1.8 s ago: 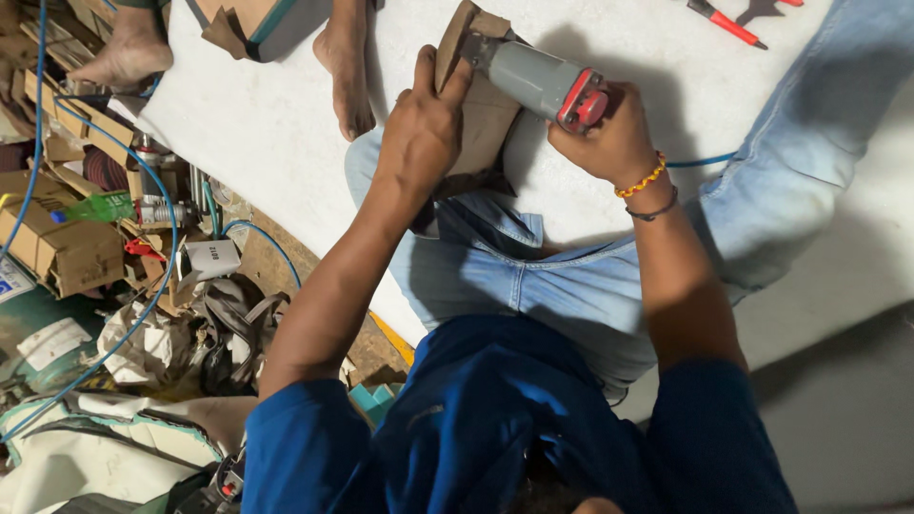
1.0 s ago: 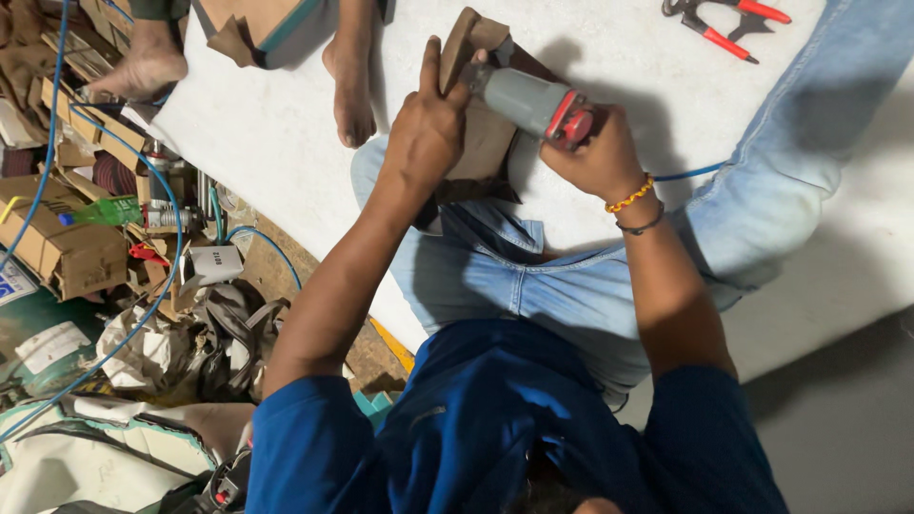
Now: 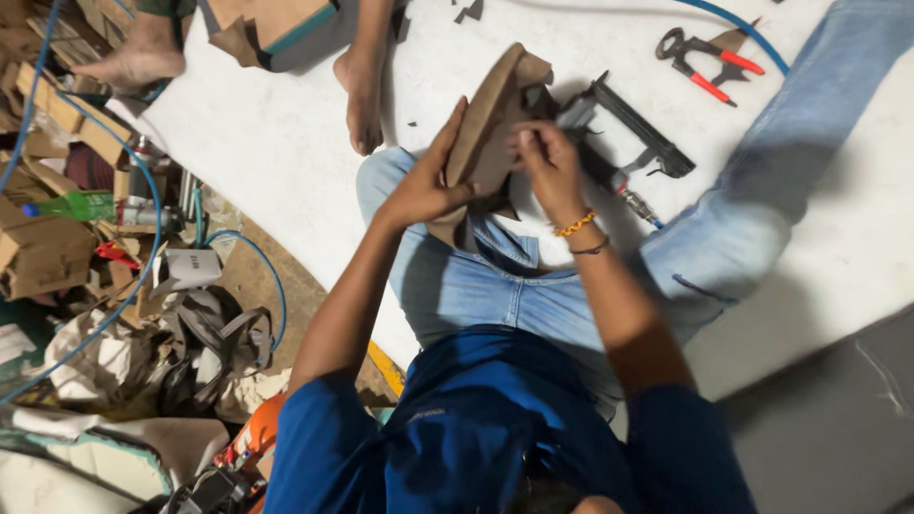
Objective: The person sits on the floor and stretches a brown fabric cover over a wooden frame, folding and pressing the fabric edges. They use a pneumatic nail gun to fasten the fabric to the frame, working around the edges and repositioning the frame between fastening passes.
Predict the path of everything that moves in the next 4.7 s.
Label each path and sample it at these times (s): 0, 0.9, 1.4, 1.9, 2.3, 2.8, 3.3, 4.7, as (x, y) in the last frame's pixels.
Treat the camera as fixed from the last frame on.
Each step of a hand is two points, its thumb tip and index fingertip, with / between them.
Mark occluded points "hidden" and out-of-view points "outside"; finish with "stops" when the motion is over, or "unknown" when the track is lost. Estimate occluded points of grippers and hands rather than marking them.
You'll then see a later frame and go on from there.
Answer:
wooden frame with brown fabric cover: (493, 140) (505, 141) (495, 126) (487, 126) (481, 129) (490, 131) (497, 133) (516, 149)
gray and red pneumatic nail gun: (611, 140) (611, 140) (606, 133) (540, 142) (531, 136) (600, 135) (623, 137) (623, 137)
left hand: (471, 193)/(462, 101) (490, 187)/(505, 107) (468, 162)/(492, 105) (459, 164)/(477, 118) (453, 166)/(474, 121) (474, 149)/(480, 81) (485, 157)/(487, 87) (466, 52)/(474, 69)
right hand: (525, 140)/(526, 135) (516, 141)/(505, 133) (573, 174)/(589, 150) (550, 182)/(557, 159) (542, 172)/(547, 154) (587, 169)/(584, 146) (489, 230)/(491, 212) (530, 147)/(567, 72)

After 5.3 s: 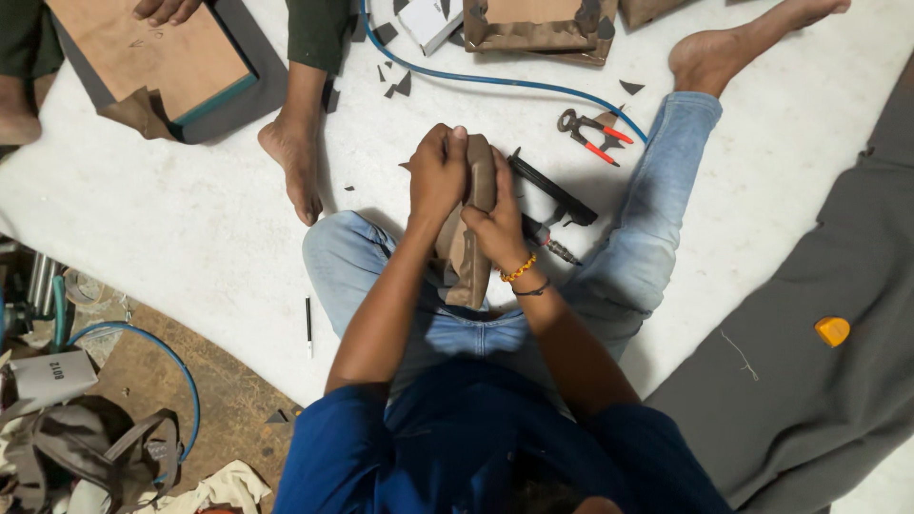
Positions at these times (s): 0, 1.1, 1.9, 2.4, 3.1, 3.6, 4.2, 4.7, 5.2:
wooden frame with brown fabric cover: (467, 221) (474, 224) (476, 226) (480, 227) (480, 226) (466, 256) (470, 242) (465, 233) (478, 240)
gray and red pneumatic nail gun: (543, 200) (543, 200) (543, 200) (543, 200) (543, 200) (543, 200) (543, 200) (546, 193) (828, 75)
left hand: (463, 124)/(461, 144) (501, 158)/(492, 171) (517, 158)/(513, 180) (505, 175)/(500, 182) (518, 185)/(512, 203) (550, 292)/(537, 283) (535, 241)/(524, 243) (519, 200)/(516, 196) (560, 230)/(548, 231)
right hand: (469, 210)/(492, 148) (504, 218)/(516, 158) (506, 228)/(519, 171) (503, 233)/(520, 172) (507, 227)/(531, 183) (544, 310)/(559, 275) (577, 238)/(574, 229) (515, 206)/(512, 201) (774, 144)/(804, 125)

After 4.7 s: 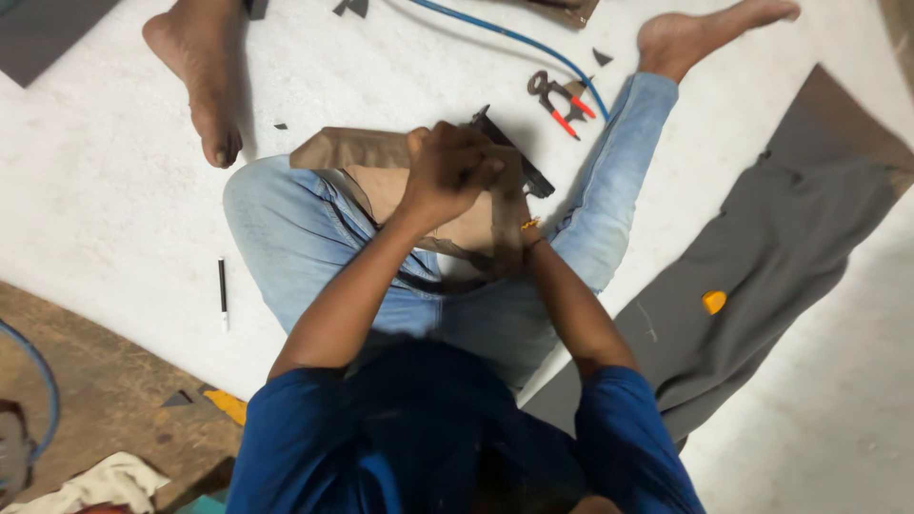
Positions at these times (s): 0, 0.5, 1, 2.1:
wooden frame with brown fabric cover: (428, 197) (438, 205) (449, 211) (464, 194)
gray and red pneumatic nail gun: (514, 160) (803, 86) (601, 284) (584, 290)
left hand: (494, 166)/(490, 161) (530, 203)/(516, 202) (550, 217)/(535, 218) (553, 165)/(533, 171)
right hand: (475, 168)/(470, 161) (749, 145)/(775, 130) (622, 339)/(633, 295) (578, 329)/(585, 306)

